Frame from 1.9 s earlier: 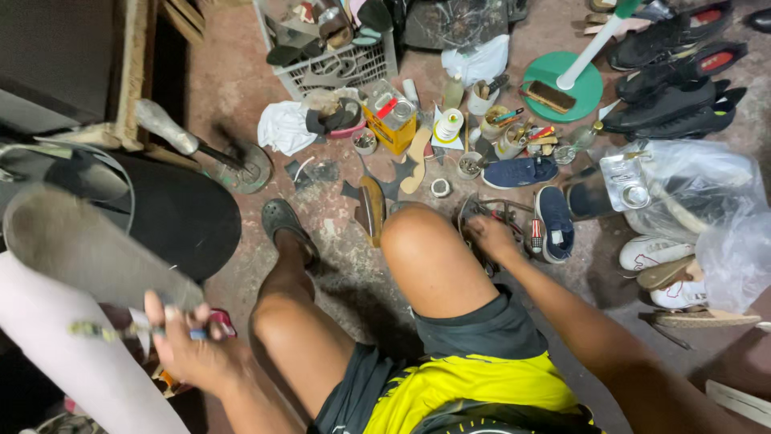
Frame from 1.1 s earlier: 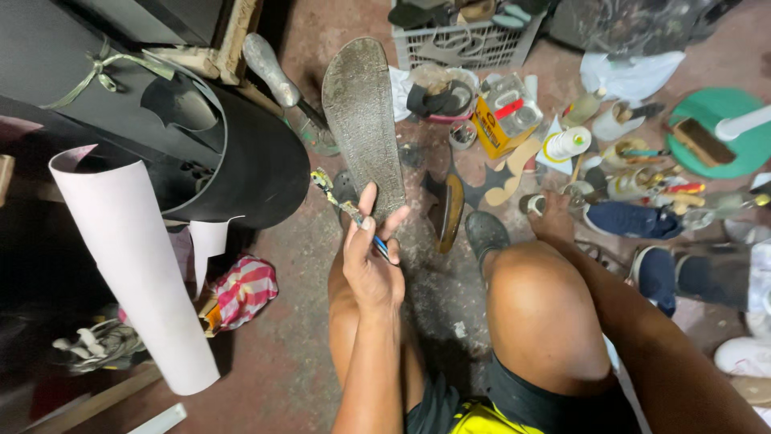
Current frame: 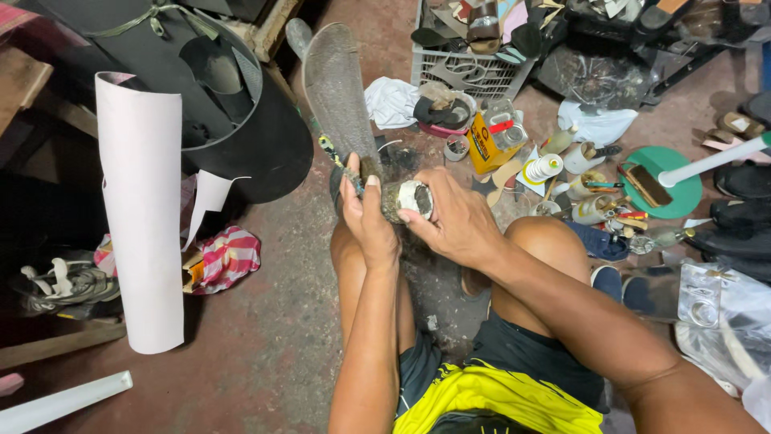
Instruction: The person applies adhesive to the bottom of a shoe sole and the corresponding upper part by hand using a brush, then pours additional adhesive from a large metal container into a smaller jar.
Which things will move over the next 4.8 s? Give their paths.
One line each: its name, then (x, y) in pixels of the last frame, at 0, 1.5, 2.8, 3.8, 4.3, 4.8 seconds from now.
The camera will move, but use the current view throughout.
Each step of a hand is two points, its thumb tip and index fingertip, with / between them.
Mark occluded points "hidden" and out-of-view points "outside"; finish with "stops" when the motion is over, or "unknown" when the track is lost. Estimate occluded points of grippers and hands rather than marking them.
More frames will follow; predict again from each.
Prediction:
gray shoe sole: (340, 106) (426, 88) (411, 114) (513, 152) (455, 205) (333, 209)
glue-crusted brush: (343, 169) (399, 161) (478, 152) (591, 190) (538, 246) (475, 237)
small glue jar: (404, 201) (436, 228) (435, 257) (443, 270) (428, 266) (428, 266)
small white jar lid: (416, 199) hidden hidden hidden (492, 225) (492, 225)
left hand: (372, 182)/(357, 157) (419, 197)/(422, 153) (419, 227)/(421, 172) (453, 308)/(440, 249) (442, 286)/(417, 236) (303, 253)/(356, 206)
right hand: (404, 216)/(420, 179) (452, 185)/(444, 172) (450, 176)/(460, 155) (558, 217)/(563, 194) (512, 267)/(512, 242) (466, 257)/(460, 235)

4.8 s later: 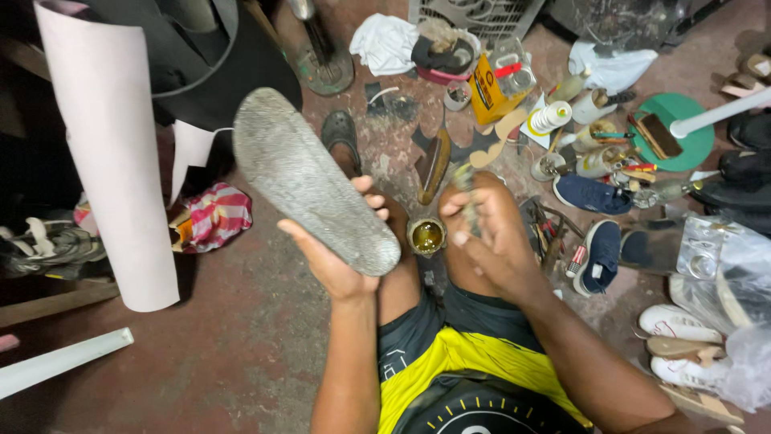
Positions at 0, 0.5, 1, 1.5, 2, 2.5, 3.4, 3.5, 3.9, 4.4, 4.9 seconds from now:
gray shoe sole: (313, 181) (294, 205) (301, 200) (297, 202) (276, 215) (274, 218) (323, 205) (322, 205) (318, 207) (334, 205) (329, 207)
glue-crusted brush: (471, 211) (487, 229) (420, 241) (433, 243) (448, 245) (424, 246) (384, 247) (356, 243) (379, 280) (365, 256) (377, 287)
left hand: (282, 230)/(340, 177) (264, 254)/(316, 201) (268, 249)/(324, 201) (264, 248)/(315, 198) (253, 265)/(299, 211) (250, 269)/(299, 214) (284, 232)/(344, 194) (285, 233)/(347, 195) (282, 231)/(337, 195) (296, 228)/(350, 196) (290, 229)/(347, 197)
right hand: (459, 233)/(454, 209) (515, 263)/(510, 231) (441, 280)/(445, 273) (437, 250)/(442, 242) (494, 297)/(476, 267) (443, 259)/(448, 256) (435, 266)/(410, 243) (402, 264)/(375, 239) (425, 293)/(386, 272) (412, 271)/(376, 252) (423, 292)/(386, 278)

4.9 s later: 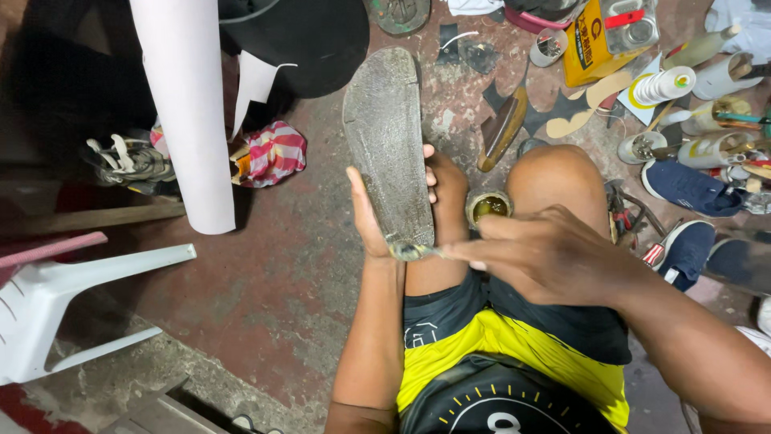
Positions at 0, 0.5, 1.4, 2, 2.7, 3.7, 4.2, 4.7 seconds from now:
glue-crusted brush: (431, 252) (465, 251) (516, 219) (507, 219) (464, 234) (461, 212) (447, 275) (430, 221)
right hand: (482, 266)/(443, 246) (518, 277)/(480, 245) (551, 260)/(547, 239) (542, 219)/(545, 215) (510, 262)/(487, 235) (514, 243)/(487, 214) (492, 285)/(467, 267) (472, 249)/(452, 227)

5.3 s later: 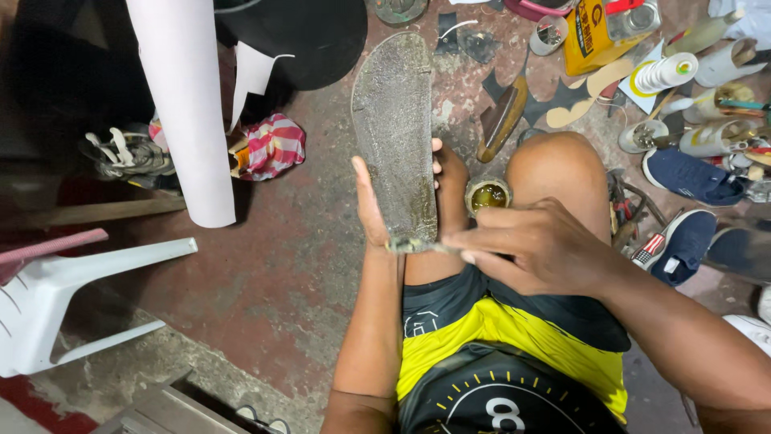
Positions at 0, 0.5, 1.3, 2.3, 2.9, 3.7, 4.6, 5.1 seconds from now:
gray shoe sole: (395, 137) (398, 136) (403, 137) (393, 139) (398, 149) (407, 160) (399, 156) (391, 162)
glue-crusted brush: (430, 247) (458, 226) (428, 176) (489, 247) (480, 210) (466, 153) (556, 170) (557, 190)
left hand: (352, 157)/(416, 132) (353, 154)/(420, 133) (355, 160)/(425, 133) (350, 160)/(415, 131) (350, 161)/(418, 134) (359, 160)/(427, 150) (352, 156)/(418, 143) (349, 160)/(413, 139)
right hand: (470, 250)/(447, 231) (497, 250)/(473, 220) (466, 208)/(450, 177) (544, 285)/(516, 258) (511, 214)/(523, 207) (516, 178)/(495, 150) (587, 186)/(593, 174) (517, 214)/(528, 209)

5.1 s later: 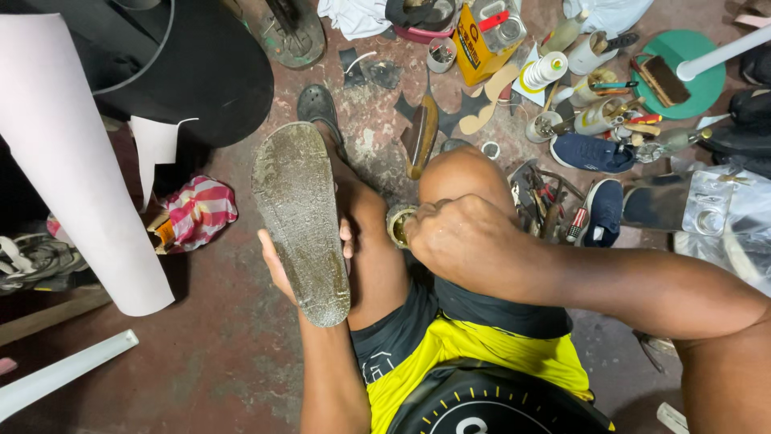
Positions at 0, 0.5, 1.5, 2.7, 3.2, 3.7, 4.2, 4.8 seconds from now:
gray shoe sole: (301, 221) (316, 221) (338, 220) (343, 210) (342, 211) (330, 213) (335, 211) (327, 213)
glue-crusted brush: (439, 223) (444, 244) (365, 141) (344, 174) (344, 158) (381, 182) (347, 181) (375, 149)
left hand: (257, 231)/(316, 194) (266, 230)/(331, 202) (287, 216)/(351, 202) (289, 211)/(355, 197) (290, 215)/(349, 194) (283, 217)/(346, 195) (287, 214)/(347, 193) (279, 217)/(340, 191)
right hand: (428, 242)/(437, 234) (482, 230)/(462, 216) (401, 169)/(380, 143) (385, 188)/(360, 171) (391, 174)/(361, 155) (425, 191)/(397, 172) (393, 190)/(367, 172) (424, 175)/(395, 154)

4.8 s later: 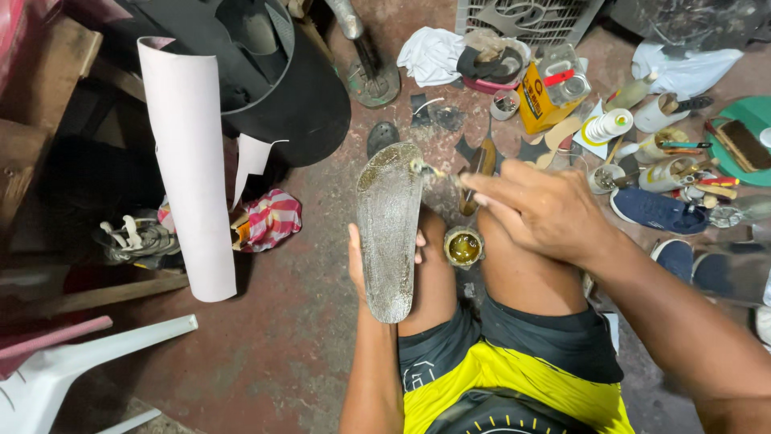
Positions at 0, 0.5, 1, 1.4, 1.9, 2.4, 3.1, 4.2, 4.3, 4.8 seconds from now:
gray shoe sole: (389, 229) (380, 231) (381, 232) (387, 235) (393, 233) (389, 231) (403, 232) (407, 233) (402, 234) (372, 222)
glue-crusted brush: (448, 177) (473, 163) (468, 251) (491, 260) (451, 191) (446, 188) (443, 175) (419, 174) (447, 172) (456, 245)
left hand: (348, 225)/(404, 212) (344, 229)/(399, 217) (342, 232)/(398, 217) (347, 231)/(403, 222) (350, 229)/(408, 219) (349, 229)/(404, 218) (360, 228)/(413, 218) (364, 225)/(417, 216) (359, 226)/(415, 217) (330, 220)/(384, 188)
right hand: (487, 206)/(465, 184) (501, 197)/(485, 172) (491, 278)/(491, 269) (515, 248)/(526, 243) (492, 214)/(479, 192) (484, 215)/(469, 192) (473, 204)/(461, 182) (456, 195)/(447, 171) (479, 188)/(470, 165) (476, 255)/(487, 257)

